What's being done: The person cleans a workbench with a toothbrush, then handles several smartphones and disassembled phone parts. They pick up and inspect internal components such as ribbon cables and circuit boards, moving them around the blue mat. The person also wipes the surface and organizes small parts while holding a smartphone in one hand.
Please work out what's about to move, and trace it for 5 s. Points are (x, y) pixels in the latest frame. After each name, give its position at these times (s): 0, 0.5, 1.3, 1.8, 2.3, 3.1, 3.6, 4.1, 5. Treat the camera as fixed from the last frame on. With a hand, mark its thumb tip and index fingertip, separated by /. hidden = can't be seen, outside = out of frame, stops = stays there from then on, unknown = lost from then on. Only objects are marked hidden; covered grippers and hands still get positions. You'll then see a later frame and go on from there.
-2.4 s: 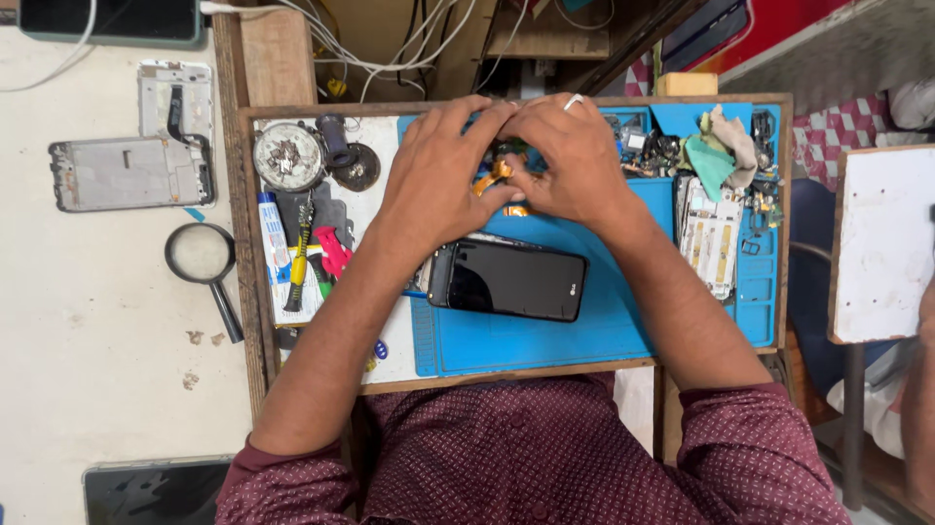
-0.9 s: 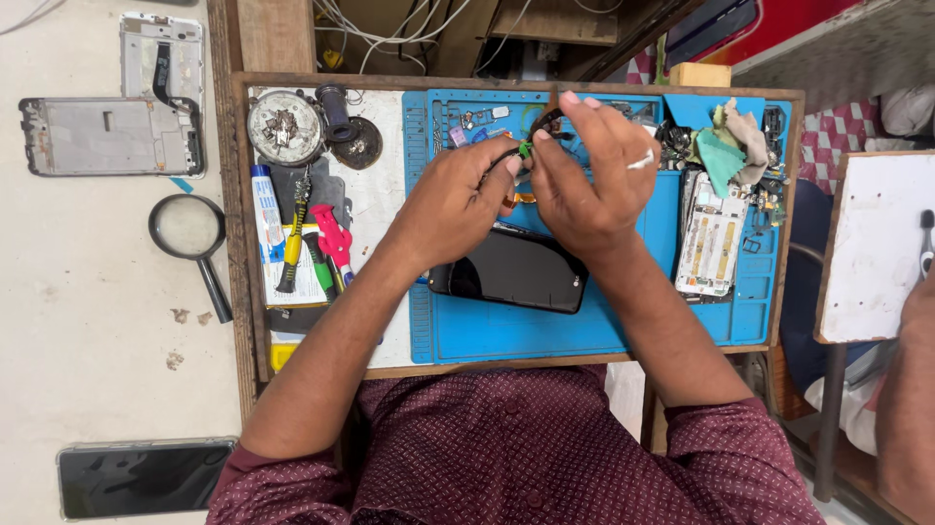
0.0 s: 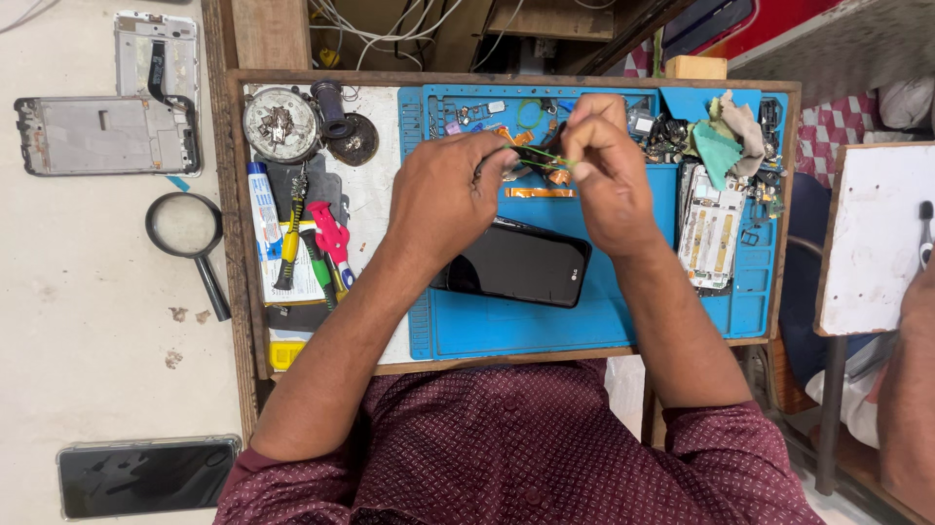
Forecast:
bundle of black and orange ribbon cables: (526, 155) (540, 149) (531, 162) (527, 160) (526, 178) (530, 201) (544, 178) (545, 171) (550, 185)
green rubber band: (544, 157) (567, 147) (545, 167) (550, 169) (559, 180) (553, 196) (548, 198) (545, 181) (591, 164)
left hand: (510, 151)/(507, 153) (523, 154)/(527, 142) (516, 158)/(510, 150) (510, 162)/(515, 152) (517, 178)/(520, 168) (521, 202)/(525, 188) (541, 185)/(553, 173) (530, 166)/(547, 162) (533, 193)/(545, 175)
right hand: (567, 167)/(571, 164) (614, 150)/(609, 154) (580, 179)/(577, 171) (556, 183)/(566, 165) (583, 210)/(563, 174) (615, 186)/(584, 195) (574, 195)/(551, 190) (559, 192)/(565, 187) (624, 179)/(616, 118)

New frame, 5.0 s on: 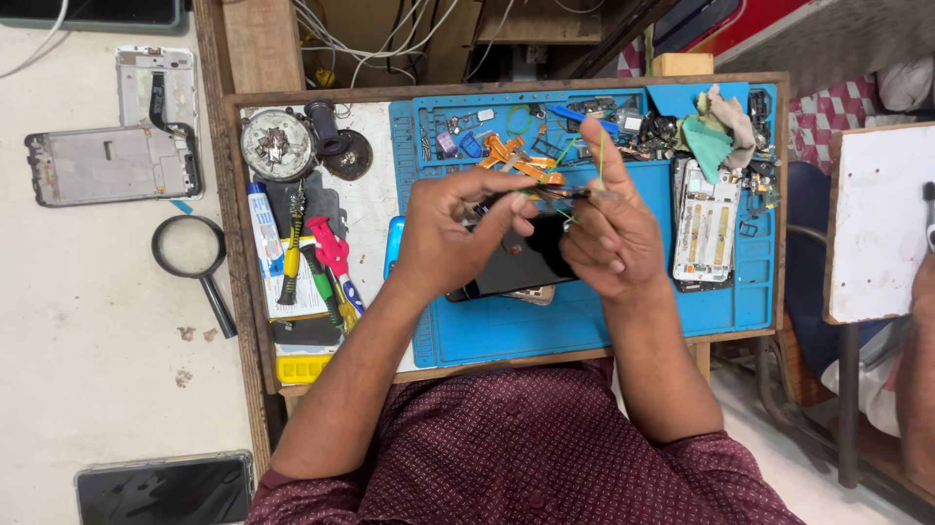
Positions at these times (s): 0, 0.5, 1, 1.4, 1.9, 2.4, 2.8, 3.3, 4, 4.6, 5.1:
bundle of black and orange ribbon cables: (532, 191) (513, 135) (546, 186) (472, 139) (465, 138) (494, 155) (544, 185) (541, 191) (523, 184) (548, 169) (509, 179)
green rubber band: (573, 168) (557, 170) (581, 139) (653, 159) (613, 232) (633, 236) hidden hidden hidden hidden hidden
left hand: (515, 200)/(526, 182) (499, 159)/(511, 144) (524, 205)/(535, 189) (465, 167)/(470, 163) (462, 160)/(479, 141) (488, 167)/(513, 169) (547, 201)/(551, 194) (548, 203)/(556, 177) (522, 194)/(530, 201) (504, 190)/(507, 147) (508, 188)/(510, 181)
right hand: (605, 181)/(594, 122) (611, 220)/(620, 205) (641, 134)/(619, 102) (644, 178)/(631, 178) (608, 250)/(615, 240) (633, 228)/(649, 217) (605, 180)/(591, 161) (560, 194)/(566, 178) (554, 206)/(541, 166) (543, 188)/(540, 158) (528, 207)/(516, 166)

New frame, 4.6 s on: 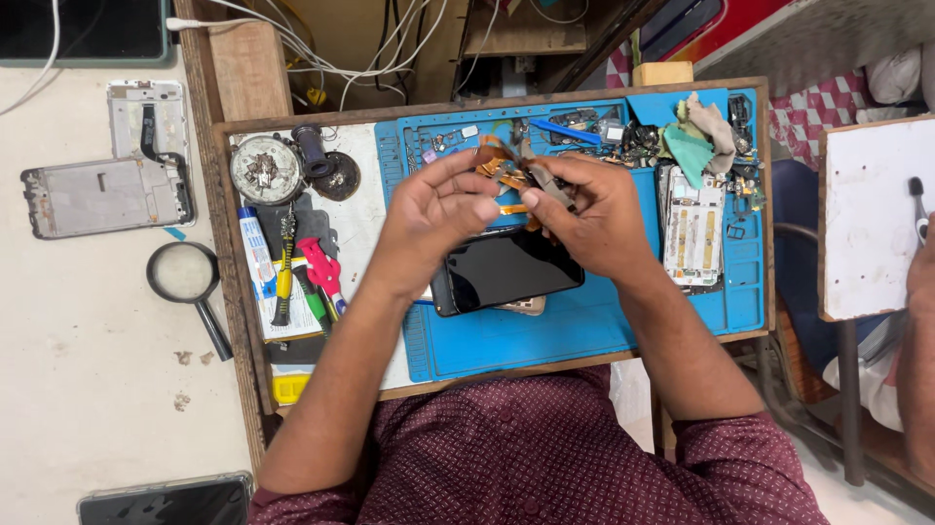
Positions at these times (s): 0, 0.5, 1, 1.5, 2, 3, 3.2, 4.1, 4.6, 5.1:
bundle of black and orange ribbon cables: (529, 178) (491, 190) (489, 191) (495, 193) (478, 183) (482, 189) (483, 188) (488, 187) (495, 194) (497, 187)
left hand: (486, 202)/(488, 159) (491, 199)/(494, 192) (483, 196)/(486, 181) (496, 213)/(488, 181) (476, 190)/(478, 167) (479, 191)/(484, 178) (478, 192)/(483, 179) (485, 198)/(485, 168) (484, 199)/(484, 167) (479, 187)/(460, 153)
right hand: (526, 197)/(521, 167) (511, 216)/(497, 178) (515, 201)/(503, 184) (514, 198)/(505, 192) (507, 211)/(491, 168) (511, 196)/(507, 182) (511, 193)/(516, 180) (491, 230)/(503, 206) (504, 218)/(508, 193) (490, 222)/(504, 203)

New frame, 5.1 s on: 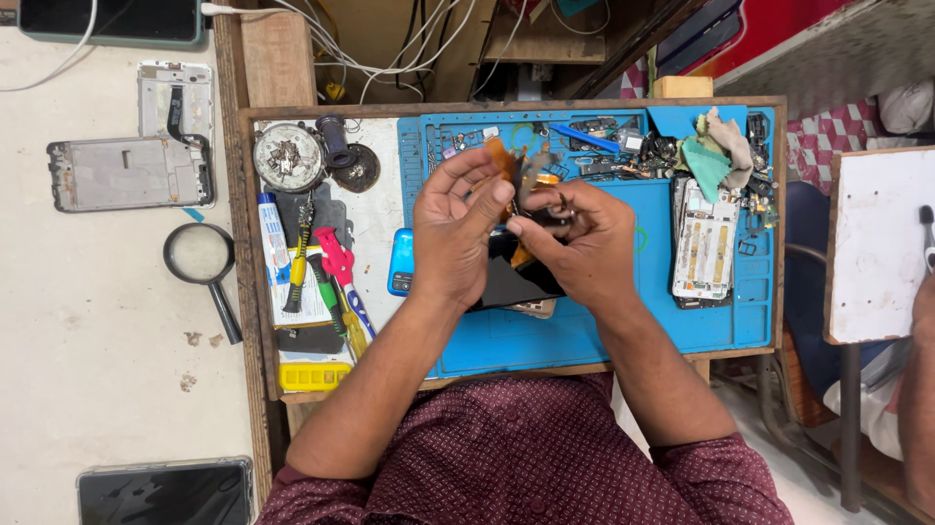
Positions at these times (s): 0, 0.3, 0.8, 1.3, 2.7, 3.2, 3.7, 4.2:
bundle of black and orange ribbon cables: (523, 190) (514, 195) (492, 192) (499, 195) (493, 204) (488, 205) (490, 219) (376, 216)
left hand: (506, 189)/(489, 153) (494, 183)/(484, 141) (487, 187)/(468, 123) (502, 193)/(484, 121) (501, 215)/(426, 122) (497, 208)/(406, 126) (515, 222)/(499, 146) (340, 163)/(382, 203)
right hand: (514, 224)/(528, 206) (507, 219)/(524, 202) (495, 226)/(505, 202) (518, 206)/(520, 178) (510, 219)/(503, 194) (497, 240)/(495, 203) (506, 237)/(507, 228) (555, 168)/(550, 151)

